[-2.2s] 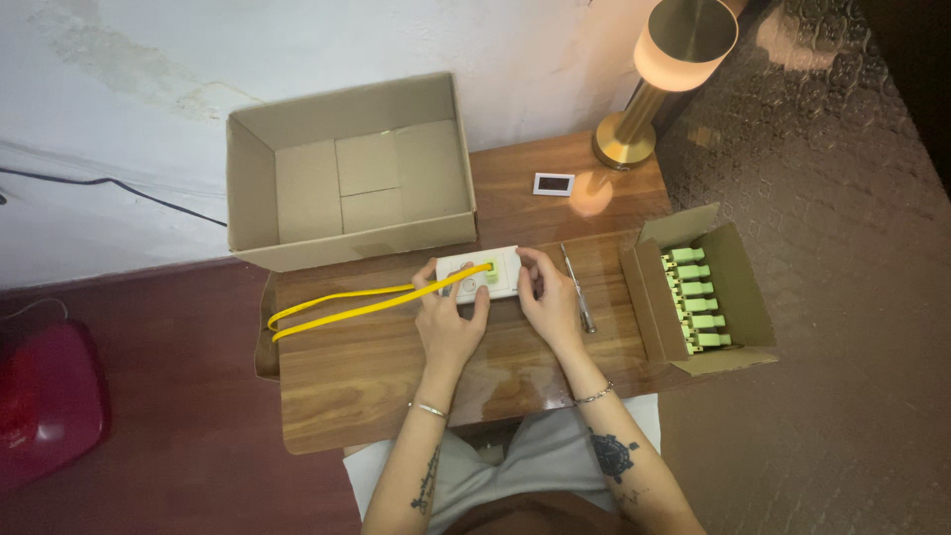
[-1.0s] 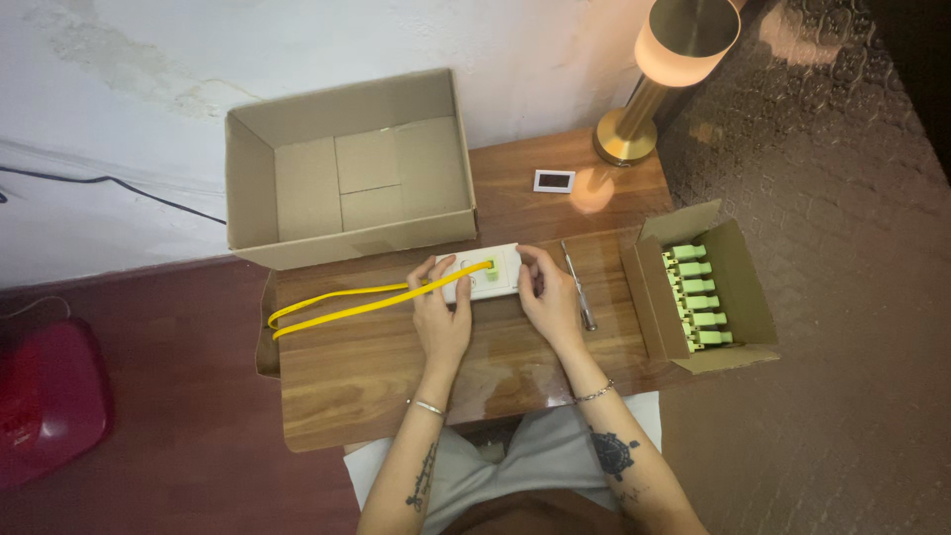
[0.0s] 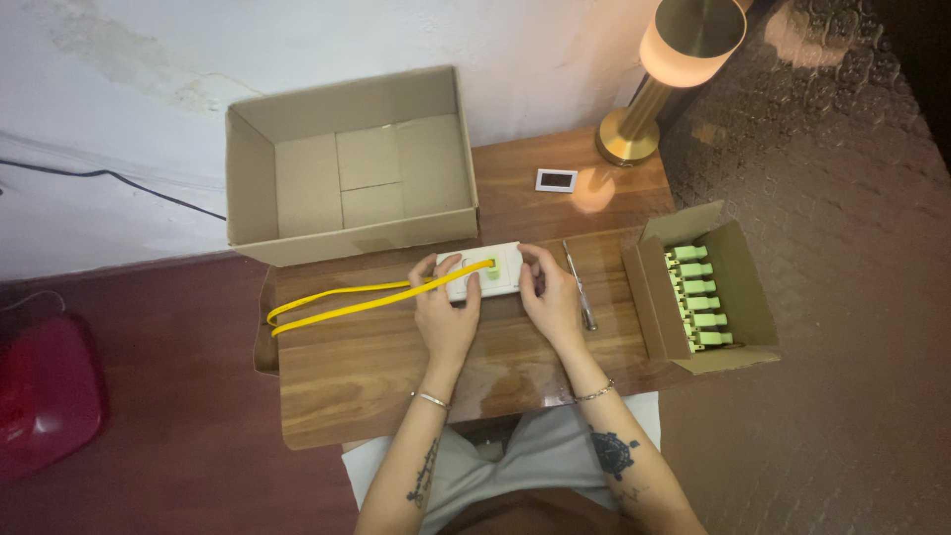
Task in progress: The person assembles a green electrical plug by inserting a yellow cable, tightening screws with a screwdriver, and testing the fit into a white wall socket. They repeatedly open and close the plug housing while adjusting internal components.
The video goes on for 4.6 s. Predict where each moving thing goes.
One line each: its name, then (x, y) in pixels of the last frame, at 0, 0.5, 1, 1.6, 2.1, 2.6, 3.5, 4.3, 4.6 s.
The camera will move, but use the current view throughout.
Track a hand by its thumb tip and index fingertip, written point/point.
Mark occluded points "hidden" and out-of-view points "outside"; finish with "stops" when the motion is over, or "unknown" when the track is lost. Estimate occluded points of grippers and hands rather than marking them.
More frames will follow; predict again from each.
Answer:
left hand: (478, 277)/(460, 259) (499, 289)/(469, 251) stops
right hand: (525, 271)/(519, 251) (531, 270)/(522, 248) (504, 279)/(502, 250) (489, 279)/(489, 254) stops

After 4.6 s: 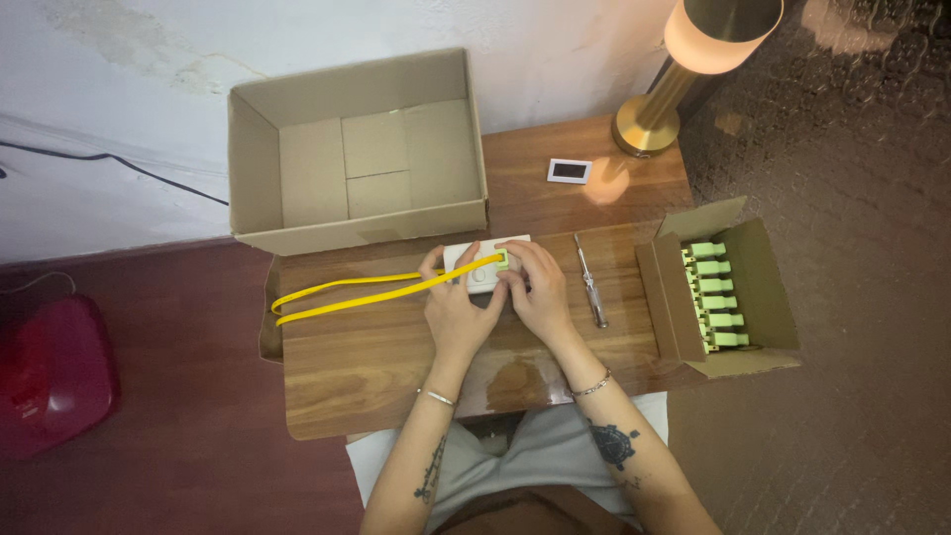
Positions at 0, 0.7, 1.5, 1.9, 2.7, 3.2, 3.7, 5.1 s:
green plug body: (502, 260) (502, 261) (503, 262) (511, 267) (531, 313) (544, 317) stops
slim screwdriver: (590, 282) (590, 282) (590, 282) (590, 282) (590, 282) (590, 282) (590, 282) (613, 305)
left hand: (505, 286)/(478, 243) (507, 284)/(479, 244) (508, 285)/(479, 244) (507, 284)/(479, 247) (539, 352)/(536, 351) (535, 331)/(533, 314) (550, 328)/(539, 309) (549, 329)/(540, 307)
right hand: (500, 271)/(499, 249) (499, 270)/(500, 250) (500, 268)/(501, 251) (515, 268)/(509, 254) (532, 321)/(527, 301) (543, 327)/(539, 297) (566, 316)/(556, 300) (606, 303)/(617, 299)

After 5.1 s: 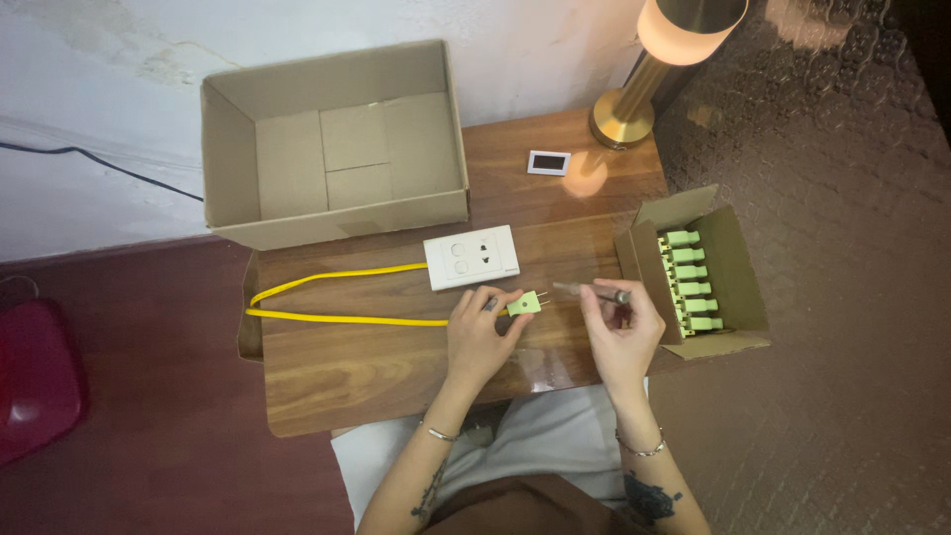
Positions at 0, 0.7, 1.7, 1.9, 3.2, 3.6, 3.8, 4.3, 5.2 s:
slim screwdriver: (591, 291) (552, 289) (539, 289) (533, 295) (543, 288) (538, 291) (537, 294) stops
right hand: (584, 290)/(595, 285) (545, 285)/(554, 284) (527, 293)/(533, 284) (525, 299)/(522, 291) (537, 289)/(542, 283) (533, 293)/(530, 285) (535, 295)/(521, 288) (523, 304)/(529, 292) (529, 301)/(530, 291)

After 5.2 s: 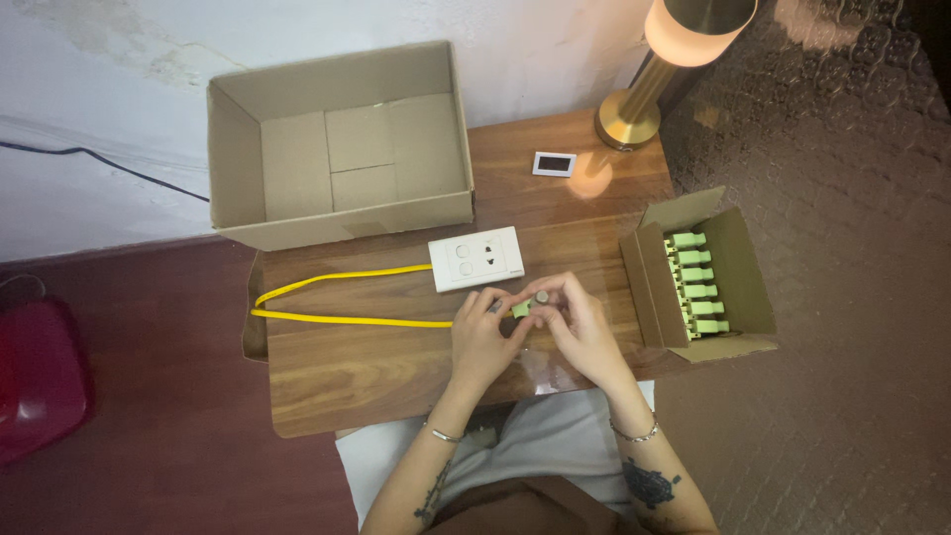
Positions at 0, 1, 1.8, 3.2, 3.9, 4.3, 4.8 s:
right hand: (534, 303)/(535, 293) (550, 298)/(529, 285) (552, 295)/(533, 271) (534, 305)/(538, 286) (534, 306)/(543, 270) (542, 300)/(533, 288) (533, 311)/(536, 275)

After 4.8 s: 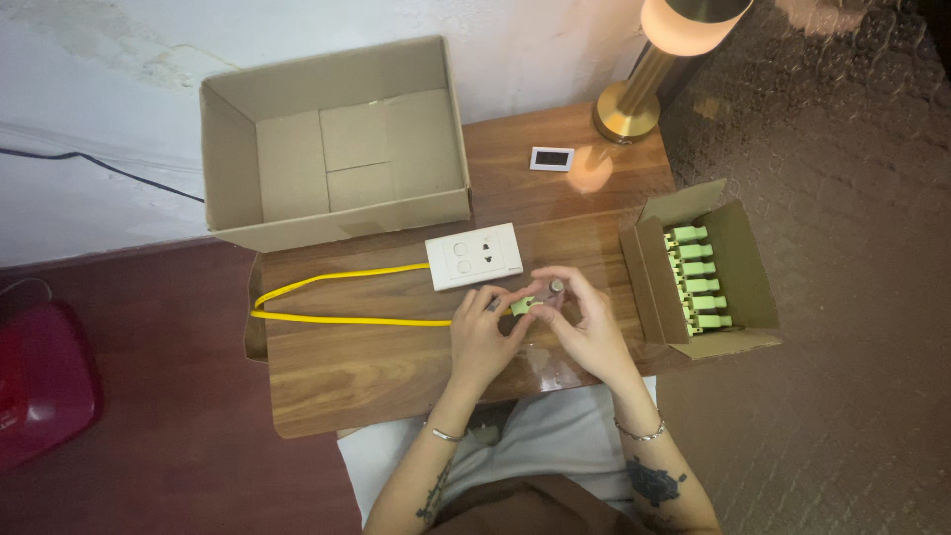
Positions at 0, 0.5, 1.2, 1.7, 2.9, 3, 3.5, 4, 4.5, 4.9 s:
slim screwdriver: (545, 293) (544, 294) (544, 301) (539, 294) (544, 294) (554, 294) (584, 270) (583, 261) stops
right hand: (533, 307)/(536, 271) (549, 295)/(527, 280) (532, 306)/(534, 292) (540, 301)/(526, 271) (538, 300)/(534, 280) (546, 298)/(544, 284) (583, 288)/(590, 284) (588, 289)/(592, 277) (556, 308)/(550, 294) (570, 301)/(564, 285)

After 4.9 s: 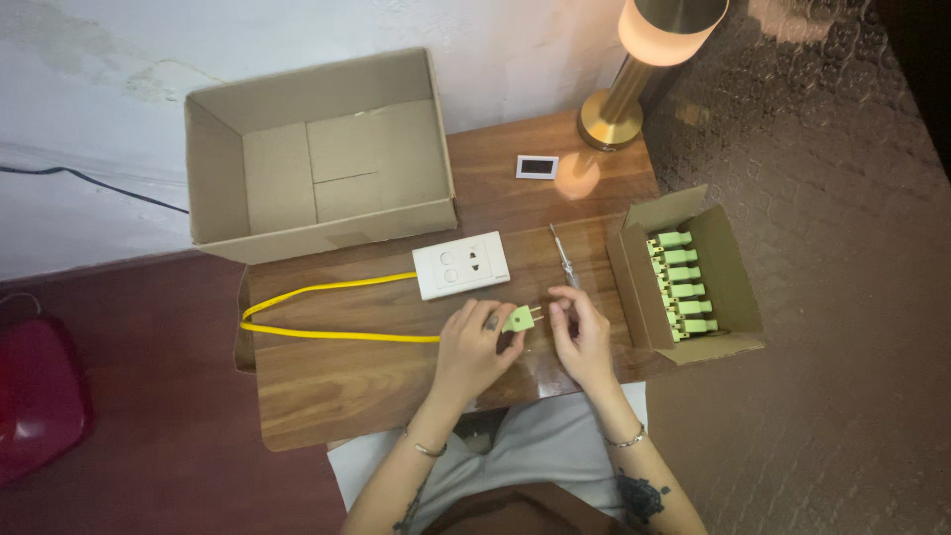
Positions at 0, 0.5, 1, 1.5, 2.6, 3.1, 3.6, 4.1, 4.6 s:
green plug cover: hidden hidden (515, 324) (515, 322) (528, 295) stops
left hand: (520, 333)/(513, 310) (514, 335)/(514, 309) (512, 342)/(510, 313) (488, 333)/(488, 330) stops
right hand: (557, 308)/(551, 292) (525, 327)/(525, 311) (519, 333)/(517, 315) (518, 337)/(517, 312) (537, 304)/(529, 283) (537, 304)/(525, 293) (542, 301)/(527, 287) (540, 307)/(533, 298) (544, 318)/(541, 316)

